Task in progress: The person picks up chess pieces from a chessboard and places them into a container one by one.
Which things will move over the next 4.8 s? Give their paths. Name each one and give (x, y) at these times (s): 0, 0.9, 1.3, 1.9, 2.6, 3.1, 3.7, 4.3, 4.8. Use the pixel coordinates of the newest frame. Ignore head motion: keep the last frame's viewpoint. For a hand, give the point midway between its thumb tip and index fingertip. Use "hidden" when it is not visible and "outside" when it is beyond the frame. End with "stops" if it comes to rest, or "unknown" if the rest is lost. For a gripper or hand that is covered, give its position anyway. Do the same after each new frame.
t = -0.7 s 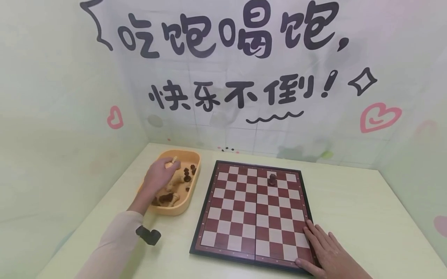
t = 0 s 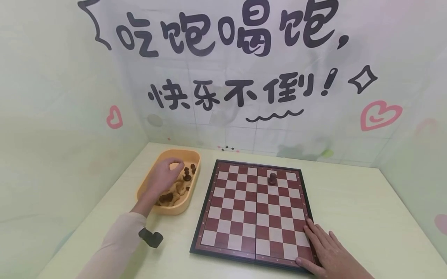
left hand: (178, 162) (191, 162) (202, 163) (216, 169) (230, 172) (237, 173) (247, 172) (252, 177) (254, 177)

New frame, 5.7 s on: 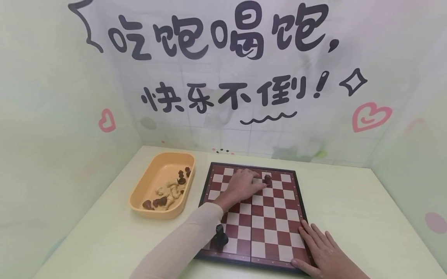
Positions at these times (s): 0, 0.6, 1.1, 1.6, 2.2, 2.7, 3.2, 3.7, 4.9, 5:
dark brown chess piece: (267, 181) (267, 181) (267, 179) (266, 179) (266, 180) (266, 179) (266, 178) (265, 175) (249, 173) (247, 173)
left hand: (256, 179) (260, 179) (262, 179) (261, 179) (263, 179) (262, 180) (263, 176) (261, 177) (247, 173) (244, 174)

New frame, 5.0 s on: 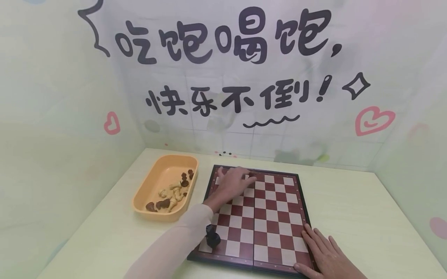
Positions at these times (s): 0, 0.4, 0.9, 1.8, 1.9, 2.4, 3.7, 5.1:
dark brown chess piece: (250, 175) (243, 174) (236, 170) (221, 165) (219, 164) (205, 158) (174, 157) (170, 179)
left hand: (247, 176) (240, 175) (232, 170) (220, 166) (218, 165) (205, 159) (175, 158) (165, 160)

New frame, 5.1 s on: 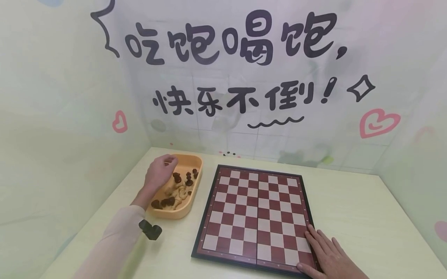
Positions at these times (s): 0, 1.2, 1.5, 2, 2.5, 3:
left hand: (171, 158) (193, 166) (198, 174) (207, 185) (211, 192) (221, 203)

